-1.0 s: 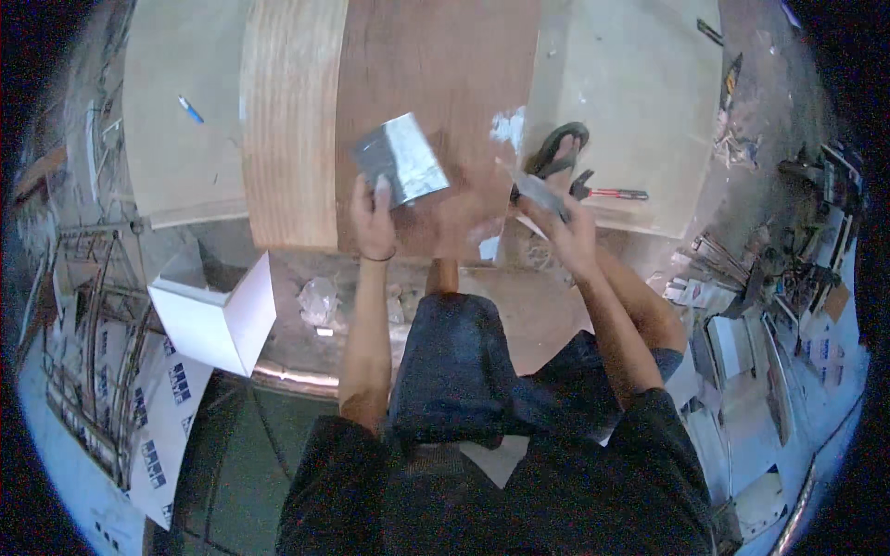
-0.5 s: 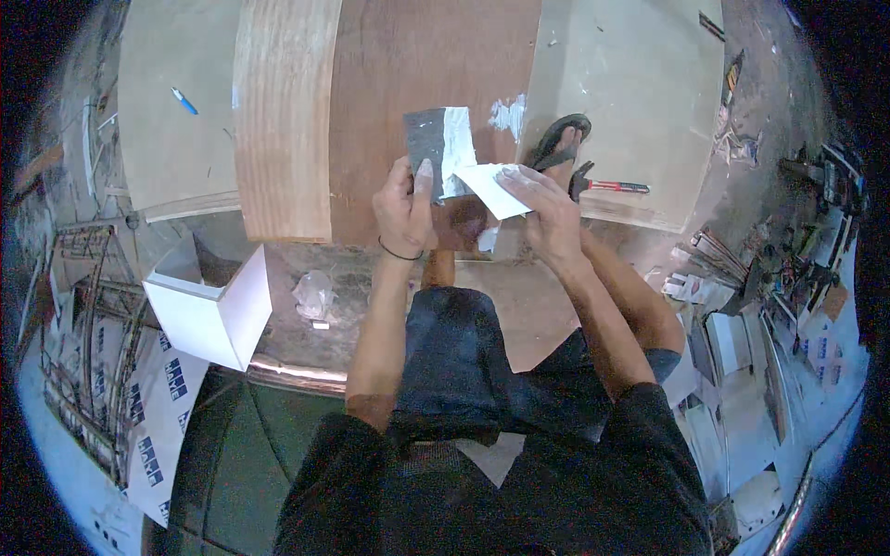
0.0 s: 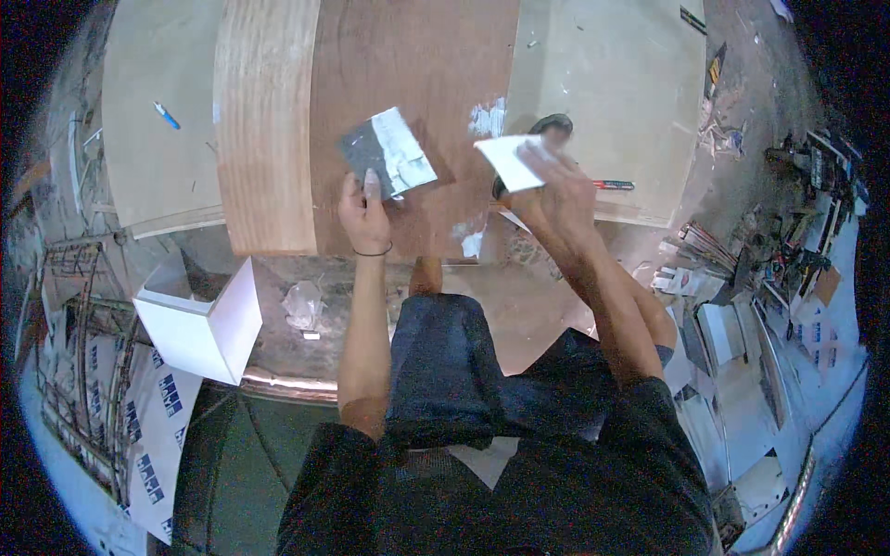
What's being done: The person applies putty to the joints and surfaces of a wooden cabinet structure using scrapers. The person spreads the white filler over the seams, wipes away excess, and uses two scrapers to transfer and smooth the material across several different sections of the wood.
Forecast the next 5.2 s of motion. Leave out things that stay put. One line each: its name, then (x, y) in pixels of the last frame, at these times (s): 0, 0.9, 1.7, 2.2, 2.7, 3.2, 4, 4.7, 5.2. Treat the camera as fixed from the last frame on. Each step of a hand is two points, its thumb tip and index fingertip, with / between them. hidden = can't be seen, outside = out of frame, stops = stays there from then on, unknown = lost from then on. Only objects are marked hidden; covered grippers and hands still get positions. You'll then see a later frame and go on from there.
metal scraper loaded with white putty: (388, 153) (385, 163) (391, 164) (391, 167) (371, 176) (453, 56) (835, 370) (426, 446) hidden
thin shiny metal scraper: (515, 161) (501, 101) (530, 67) (523, 59) (539, 169) (652, 216) hidden (802, 383) (726, 520)
left hand: (372, 171)/(375, 166) (372, 178)/(376, 172) (373, 175)/(381, 171) (378, 176)/(385, 171) (354, 184)/(359, 171) (422, 77)/(433, 62) unknown
right hand: (526, 182)/(524, 149) (534, 109)/(512, 90) (565, 83)/(539, 55) (559, 77)/(534, 51) (542, 173)/(551, 151) (651, 234)/(653, 201) (800, 498)/(814, 456) (779, 420)/(797, 374) (713, 504)/(758, 511)

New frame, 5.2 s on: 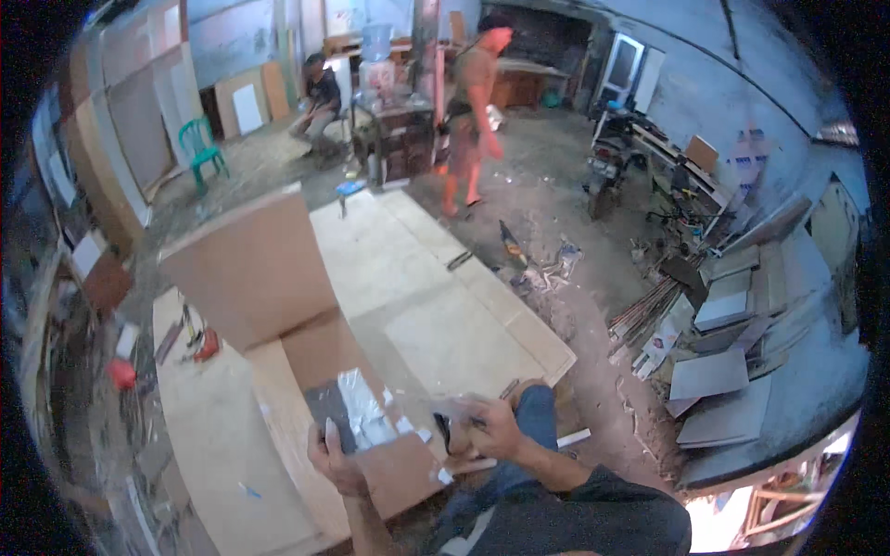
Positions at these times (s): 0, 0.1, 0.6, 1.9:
thin shiny metal scraper: (442, 413) (459, 410) (428, 412) (414, 412)
right hand: (465, 417)/(451, 398) (472, 418)/(458, 403) (454, 408)/(427, 398) (435, 421)/(411, 406)

